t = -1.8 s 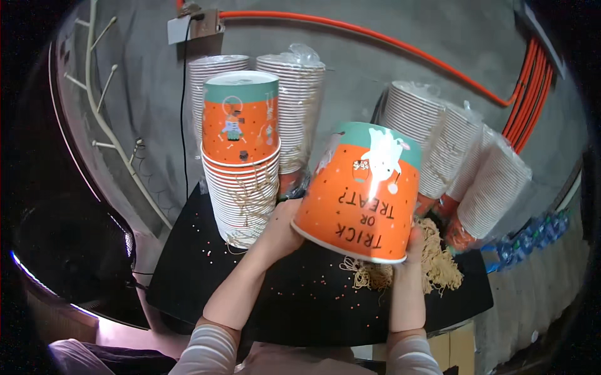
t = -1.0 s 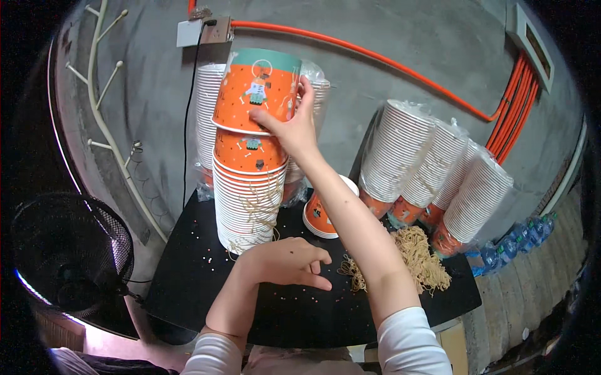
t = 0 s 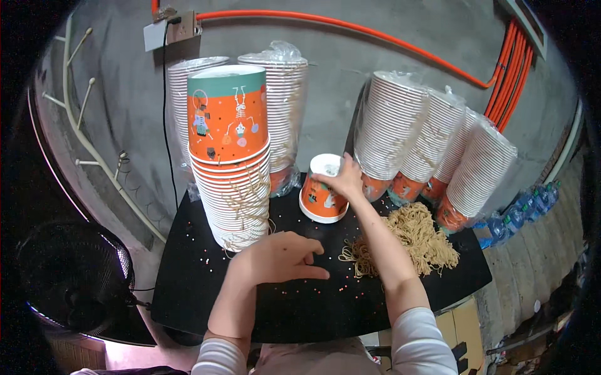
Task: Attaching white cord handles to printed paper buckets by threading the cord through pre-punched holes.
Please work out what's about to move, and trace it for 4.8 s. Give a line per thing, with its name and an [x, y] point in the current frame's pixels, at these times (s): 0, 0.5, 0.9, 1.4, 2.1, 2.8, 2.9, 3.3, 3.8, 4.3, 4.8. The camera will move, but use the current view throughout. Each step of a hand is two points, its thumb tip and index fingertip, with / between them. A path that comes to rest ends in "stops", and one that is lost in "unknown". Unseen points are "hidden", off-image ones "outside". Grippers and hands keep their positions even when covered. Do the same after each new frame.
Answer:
orange printed paper bucket: [325, 187] [337, 173] [377, 175] [442, 163] [345, 252] [352, 242] [352, 242] [352, 242] [352, 242] [352, 242] [325, 233]
short stack of paper buckets: [323, 206] [319, 190] [335, 192] [323, 183] [328, 183] stops
piece of beige cord: hidden hidden hidden hidden hidden hidden hidden hidden [362, 213] [368, 225] [371, 215]
left hand: [324, 276]/[317, 255] [312, 209]/[297, 207] [326, 201]/[329, 193] [307, 202]/[311, 199] [314, 249]/[314, 235] [296, 240]/[296, 254] [294, 233]/[295, 252] [326, 185]/[329, 211] [356, 227]/[357, 203] [362, 226]/[359, 222] [353, 242]/[351, 216]
right hand: [315, 178]/[348, 153] [352, 154]/[372, 145] [412, 162]/[406, 158] [449, 179]/[426, 158] [337, 261]/[322, 249] [359, 219]/[368, 213] [367, 216]/[370, 213] [367, 220]/[367, 220] [372, 218]/[374, 214] [377, 233]/[380, 221] [482, 239]/[496, 229]

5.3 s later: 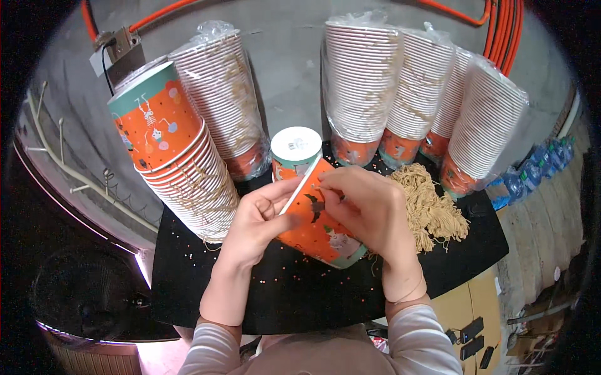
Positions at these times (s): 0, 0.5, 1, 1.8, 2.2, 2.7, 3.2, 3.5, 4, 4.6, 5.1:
orange printed paper bucket: [319, 217] [314, 203] [313, 207] [303, 212] [307, 233] [286, 250] [285, 246] [286, 241] [304, 237] [303, 240] [289, 230]
piece of beige cord: [321, 186] [323, 189] [314, 191] [297, 177] [298, 184] [301, 196] [306, 198] [298, 184] [299, 192] [292, 191] [295, 183]
left hand: [297, 220]/[305, 177] [303, 224]/[312, 180] [296, 197]/[308, 182] [277, 175]/[281, 175] [293, 188]/[296, 179] [299, 205]/[298, 202] [299, 198]/[299, 199] [293, 193]/[293, 195] [294, 192]/[297, 193] [293, 200]/[290, 191] [290, 189]/[289, 182]
right hand: [332, 199]/[334, 186] [334, 202]/[340, 189] [328, 206]/[326, 193] [310, 187]/[310, 172] [298, 191]/[298, 183] [308, 198]/[309, 192] [319, 197]/[317, 192] [320, 192]/[305, 178] [308, 188]/[306, 181] [300, 189]/[298, 181] [300, 188]/[299, 180]

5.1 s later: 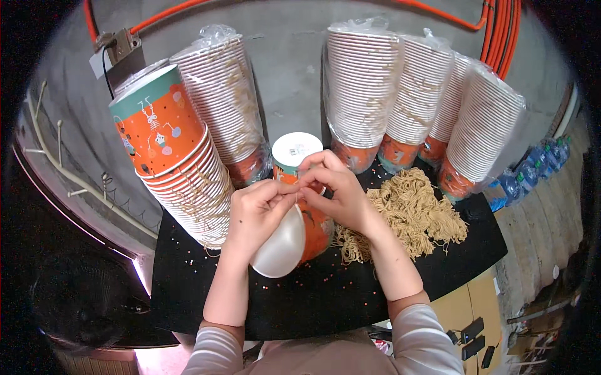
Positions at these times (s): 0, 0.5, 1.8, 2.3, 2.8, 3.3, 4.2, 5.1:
orange printed paper bucket: [294, 235] [313, 241] [301, 262] [293, 237] [293, 231] [291, 226] [290, 226] [289, 234]
piece of beige cord: [300, 188] [305, 196] [288, 207] [282, 200] [288, 195] stops
left hand: [294, 195]/[293, 188] [299, 199]/[301, 181] [284, 213]/[280, 208] [277, 197]/[280, 201] [281, 187]/[286, 195] stops
right hand: [304, 193]/[304, 186] [310, 200]/[310, 191] [289, 213]/[289, 208] [287, 205]/[288, 200] [289, 196]/[294, 192] stops

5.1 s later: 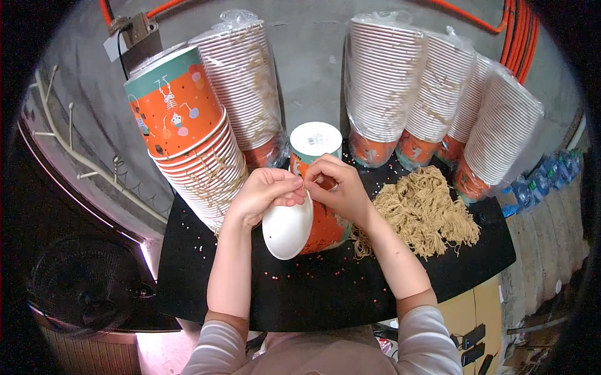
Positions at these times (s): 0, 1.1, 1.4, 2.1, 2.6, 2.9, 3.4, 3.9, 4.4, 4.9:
orange printed paper bucket: [304, 224] [302, 227] [302, 227] [315, 221] [325, 233] [327, 231] [342, 230] [348, 218] [332, 207] [328, 206]
piece of beige cord: [304, 185] [300, 186] [300, 183] [327, 185] [342, 182] [339, 182] [331, 182] [319, 172] [318, 167] [316, 167]
left hand: [298, 179]/[302, 186] [293, 175]/[293, 179] [292, 172]/[294, 176] [316, 197]/[314, 188] [336, 190]/[332, 188] [328, 192]/[326, 191] [328, 184]/[325, 181] [326, 184]/[321, 181] [307, 176]/[305, 172] [306, 174]/[298, 172]
right hand: [308, 186]/[310, 180] [309, 193]/[309, 189] [307, 192]/[310, 188] [341, 184]/[339, 174] [351, 180]/[355, 173] [348, 175]/[353, 168] [336, 171]/[340, 168] [325, 170]/[327, 165] [334, 162]/[334, 158] [338, 163]/[340, 163]

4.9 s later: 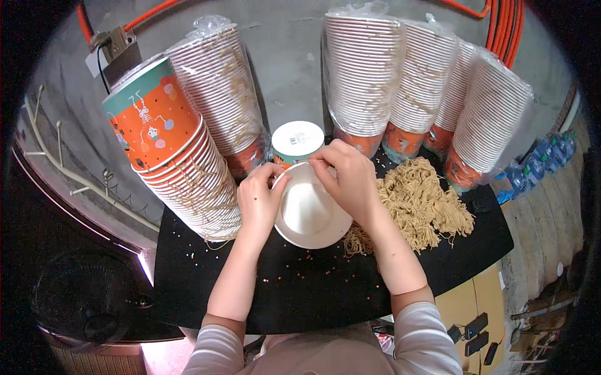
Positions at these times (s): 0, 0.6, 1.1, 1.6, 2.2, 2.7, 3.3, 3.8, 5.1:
orange printed paper bucket: [311, 206] [302, 213] [301, 212] [301, 212] [301, 212] [301, 212] [301, 212] [295, 204] [293, 203]
piece of beige cord: [297, 167] [300, 177] [339, 139] [346, 145] [321, 177] [295, 177] [297, 186] [343, 173] [307, 182]
left hand: [288, 175]/[279, 173] [275, 184]/[267, 184] [310, 276]/[297, 268] [317, 235]/[315, 221] [286, 185]/[285, 181] [294, 182]/[291, 183] [292, 180]/[294, 188] [311, 226]/[316, 214] [289, 179]/[299, 174]
right hand: [317, 162]/[320, 162] [330, 163]/[320, 160] [370, 130]/[352, 124] [363, 136]/[340, 131] [342, 139]/[329, 135] [296, 184]/[293, 173] [307, 191]/[307, 181] [354, 138]/[355, 133] [314, 185]/[316, 178]

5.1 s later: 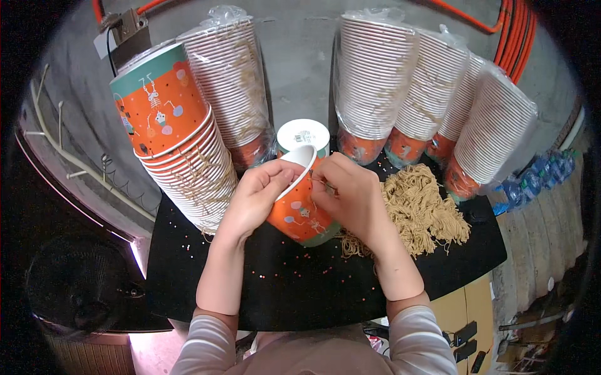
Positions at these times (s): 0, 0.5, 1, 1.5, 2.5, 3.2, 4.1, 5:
orange printed paper bucket: [302, 200] [289, 199] [286, 206] [308, 215] [304, 222] [304, 223] [323, 219] [334, 246]
piece of beige cord: [314, 180] [302, 181] [301, 180] [293, 178] [310, 179] [302, 173] [302, 177] [312, 181]
left hand: [295, 175]/[306, 171] [295, 187]/[300, 181] [297, 182]/[300, 187] [287, 172]/[290, 177] [300, 187]/[304, 182] [296, 177]/[296, 175] [292, 186]/[304, 178] [304, 190]/[305, 181]
right hand: [321, 183]/[323, 177] [309, 185]/[311, 179] [308, 182]/[309, 178] [297, 180]/[299, 178] [313, 172]/[317, 166] [316, 183]/[310, 170] [308, 178]/[311, 171] [316, 182]/[313, 175]

